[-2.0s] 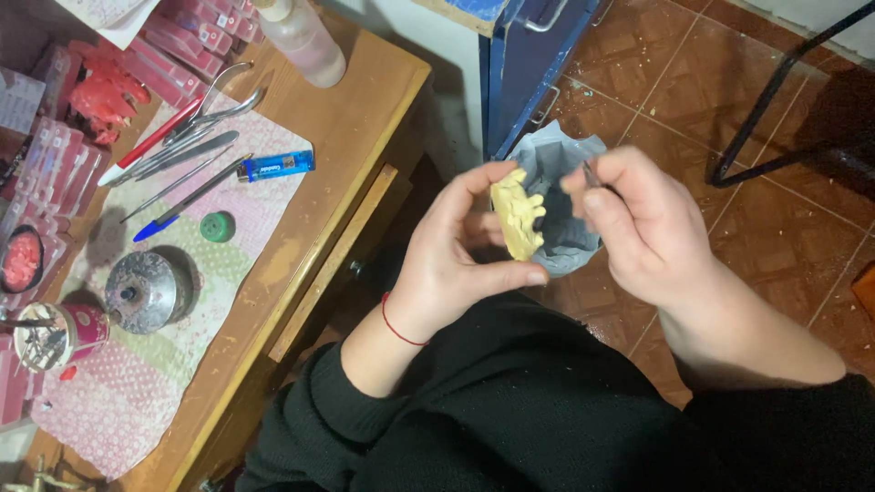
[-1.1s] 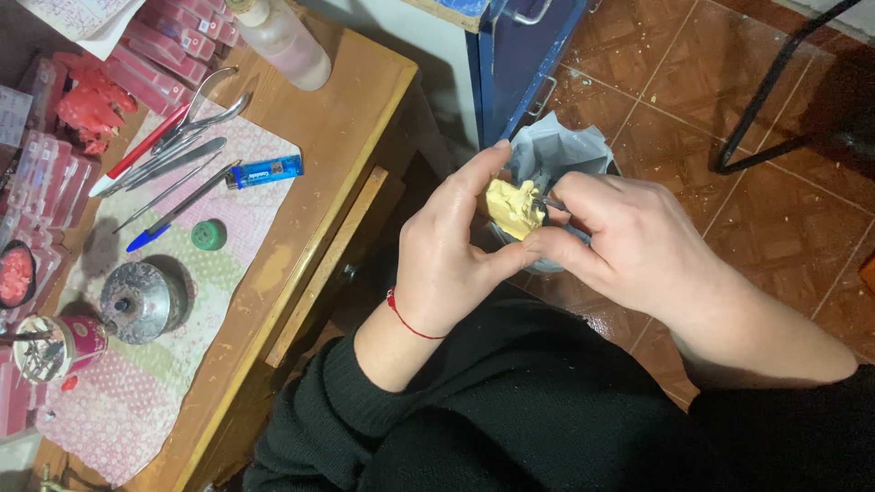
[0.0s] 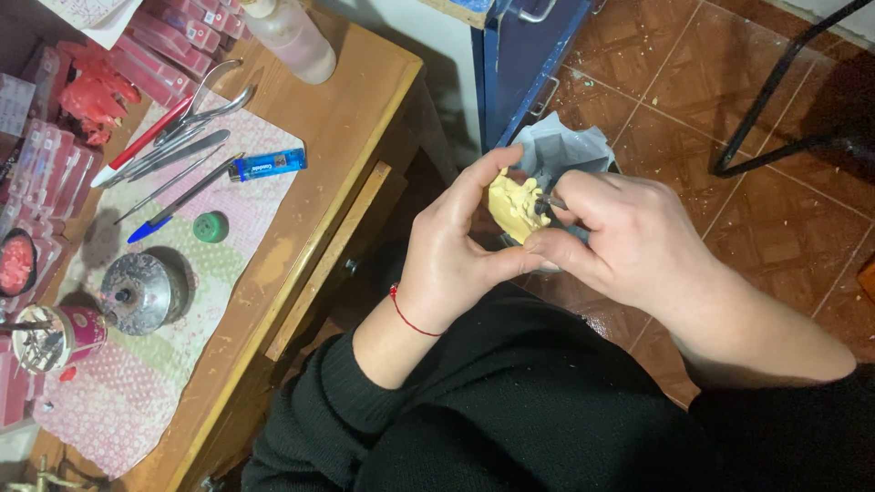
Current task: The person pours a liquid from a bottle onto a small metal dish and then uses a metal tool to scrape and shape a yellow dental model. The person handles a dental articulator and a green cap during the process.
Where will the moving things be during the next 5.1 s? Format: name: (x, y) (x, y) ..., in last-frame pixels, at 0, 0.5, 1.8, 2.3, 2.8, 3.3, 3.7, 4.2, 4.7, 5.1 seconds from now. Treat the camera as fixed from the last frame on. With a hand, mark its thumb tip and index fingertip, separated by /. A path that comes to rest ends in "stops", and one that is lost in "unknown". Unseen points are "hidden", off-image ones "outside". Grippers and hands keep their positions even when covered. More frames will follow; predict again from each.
metal scalpel: (552, 202) (548, 203) (555, 199) (553, 203) (552, 205) (549, 201) (542, 204) (551, 202) (542, 203) (567, 182)
left hand: (553, 260)/(515, 151) (543, 252)/(503, 149) (528, 241)/(505, 165) (519, 226)/(515, 171) (512, 218)/(521, 163) (513, 217)/(513, 159) (511, 213)/(507, 154) (537, 238)/(507, 169) (524, 236)/(504, 168) (535, 236)/(497, 166)
right hand: (530, 240)/(578, 220) (525, 237)/(570, 219) (510, 261)/(572, 210) (509, 248)/(573, 216) (510, 239)/(568, 217) (509, 229)/(556, 211) (512, 222)/(563, 214) (501, 253)/(566, 211) (502, 239)/(563, 214) (514, 237)/(586, 200)

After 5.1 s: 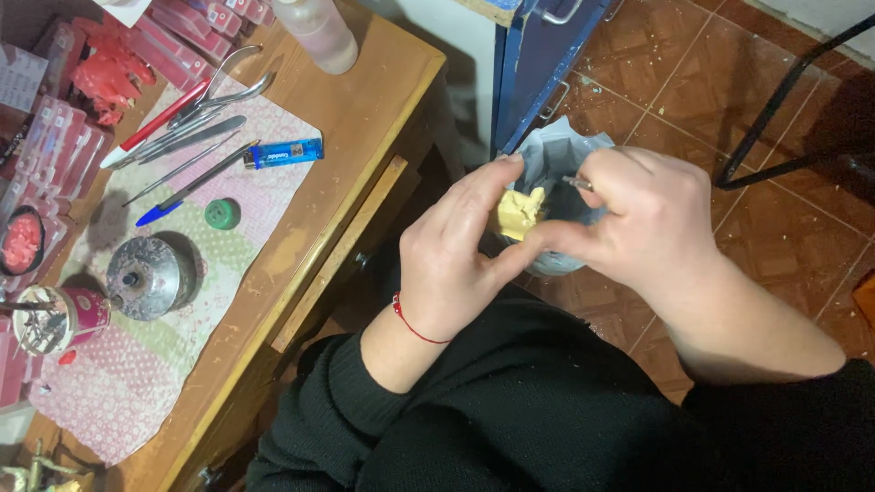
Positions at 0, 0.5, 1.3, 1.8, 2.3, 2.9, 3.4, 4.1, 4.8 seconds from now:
yellow plaster dental model: (518, 213) (523, 215) (518, 208) (515, 206) (504, 222) (503, 219) (499, 215) (486, 212) (486, 213)
metal scalpel: (581, 183) (560, 201) (553, 202) (547, 203) (551, 203) (545, 204) (566, 192) (611, 166) (594, 162)
left hand: (547, 236)/(513, 163) (532, 231)/(519, 171) (516, 217)/(512, 164) (511, 217)/(505, 161) (533, 255)/(499, 166) (534, 249)/(499, 165) (532, 247)/(489, 156) (519, 270)/(470, 164) (437, 221)/(497, 147)
right hand: (525, 236)/(599, 202) (510, 242)/(581, 214) (504, 238)/(582, 217) (501, 236)/(573, 216) (501, 257)/(576, 208) (502, 252)/(565, 212) (546, 208)/(597, 200) (598, 169)/(611, 157) (586, 170)/(582, 135)

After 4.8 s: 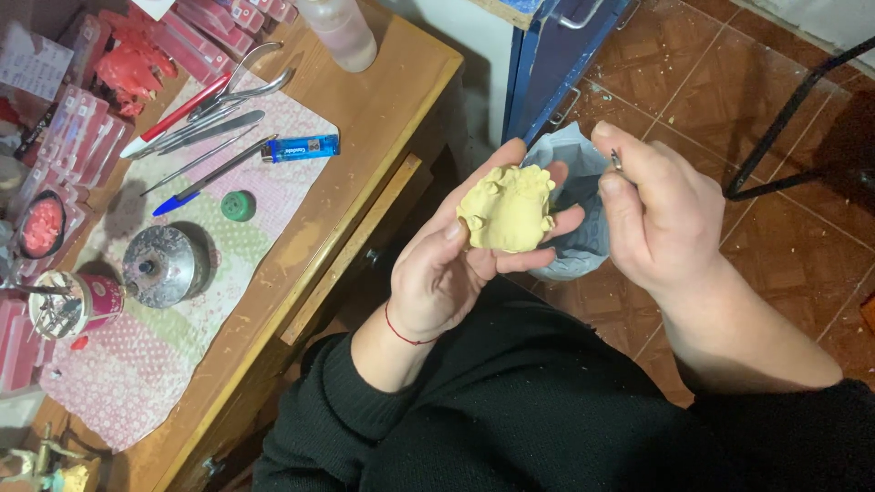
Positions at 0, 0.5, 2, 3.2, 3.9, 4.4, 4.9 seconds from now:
yellow plaster dental model: (507, 209) (518, 212) (512, 208) (505, 208) (516, 207) (514, 220) (518, 224)
metal scalpel: (617, 161) (626, 163) (577, 193) (559, 199) (577, 204) (593, 205) (577, 218)
left hand: (459, 215)/(519, 142) (465, 213)/(518, 148) (517, 250)/(503, 160) (504, 251)/(504, 157) (512, 258)/(514, 159) (500, 256)/(521, 164) (501, 250)/(531, 177)
right hand: (607, 170)/(606, 133) (613, 173)/(629, 138) (582, 193)/(598, 193) (567, 206)/(585, 206) (583, 214)/(607, 215) (600, 210)/(636, 209) (591, 224)/(635, 228)

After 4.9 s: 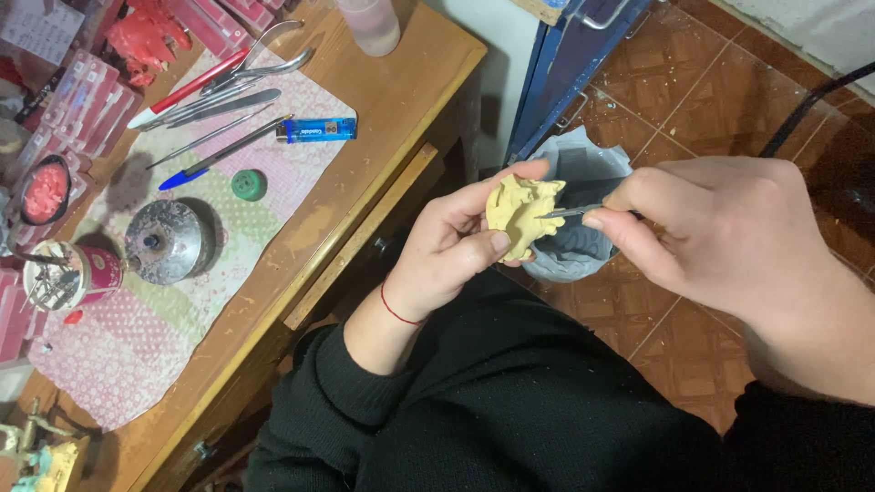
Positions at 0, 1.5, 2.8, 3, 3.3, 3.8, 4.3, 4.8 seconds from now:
yellow plaster dental model: (522, 216) (503, 202) (508, 186) (509, 185) (509, 184) (507, 187) (500, 192) (491, 204)
metal scalpel: (581, 210) (557, 200) (547, 205) (561, 192) (550, 200) (551, 191) (553, 188) (650, 140)
left hand: (505, 241)/(536, 169) (490, 223)/(518, 153) (506, 224)/(505, 142) (506, 224)/(505, 143) (507, 227)/(506, 143) (505, 222)/(506, 143) (495, 221)/(503, 149) (494, 223)/(499, 160)
right hand: (595, 216)/(639, 221) (566, 211)/(600, 207) (568, 209)/(600, 208) (582, 179)/(617, 194) (569, 210)/(604, 215) (557, 213)/(601, 219) (560, 191)/(598, 205) (638, 139)/(662, 128)

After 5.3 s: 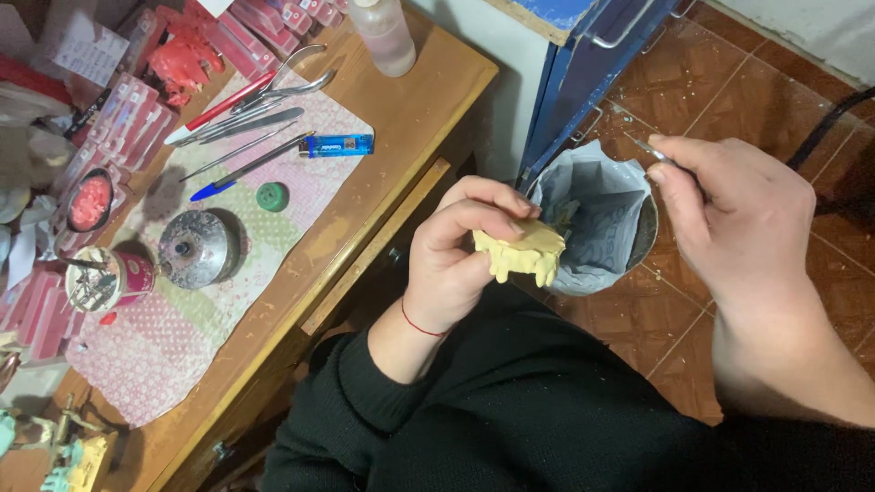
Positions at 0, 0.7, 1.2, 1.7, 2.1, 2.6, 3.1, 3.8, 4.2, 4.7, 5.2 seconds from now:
yellow plaster dental model: (521, 251) (516, 252) (510, 248) (508, 248) (506, 250) (511, 254) (514, 251) (487, 218) (465, 249) (248, 400) outside
metal scalpel: (659, 156) (644, 173) (580, 260) (568, 257) (567, 252) (583, 256) (589, 251) (659, 173) (646, 187) (418, 210) (206, 458)
left hand: (512, 251)/(513, 239) (513, 249)/(512, 241) (497, 249)/(506, 234) (497, 250)/(502, 236) (496, 252)/(502, 236) (509, 260)/(514, 222) (515, 261)/(507, 215) (493, 238)/(481, 172) (456, 263)/(461, 188) (277, 444)/(224, 352) outside
right hand: (654, 164)/(661, 144) (644, 179)/(646, 159) (580, 263)/(611, 247) (573, 258)/(603, 250) (571, 254)/(597, 244) (587, 255)/(621, 236) (590, 265)/(630, 247) (669, 189)/(664, 134) (628, 208)/(624, 165) (421, 219)/(425, 203) (214, 453)/(189, 450)

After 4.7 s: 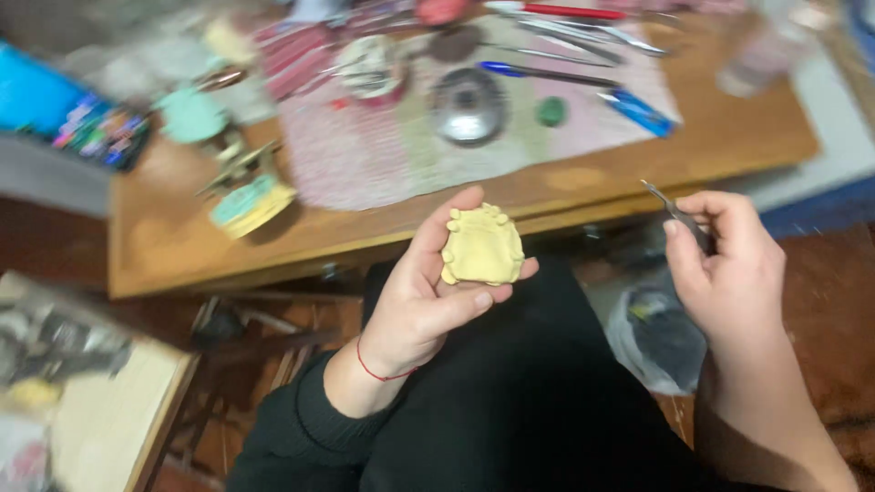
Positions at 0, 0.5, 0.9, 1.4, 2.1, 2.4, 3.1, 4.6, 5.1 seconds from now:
yellow plaster dental model: (481, 246) (236, 354) (121, 416) (91, 427) (112, 408) (113, 410) (124, 413) (140, 389) (171, 359)
metal scalpel: (677, 213) (390, 262) (205, 356) (151, 365) (140, 390) (143, 391) (146, 393) (583, 126) hidden
left hand: (489, 298)/(482, 194) (267, 395)/(205, 316) (161, 449)/(82, 376) (122, 449)/(66, 394) (163, 408)/(69, 409) (163, 406)/(70, 415) (171, 401)/(82, 423) (168, 436)/(103, 352) (191, 414)/(153, 313)
right hand: (672, 221)/(689, 211) (398, 264)/(391, 245) (226, 353)/(203, 336) (166, 365)/(153, 357) (159, 392)/(150, 383) (160, 391)/(153, 382) (160, 395)/(154, 384) (600, 151)/(600, 147) unknown

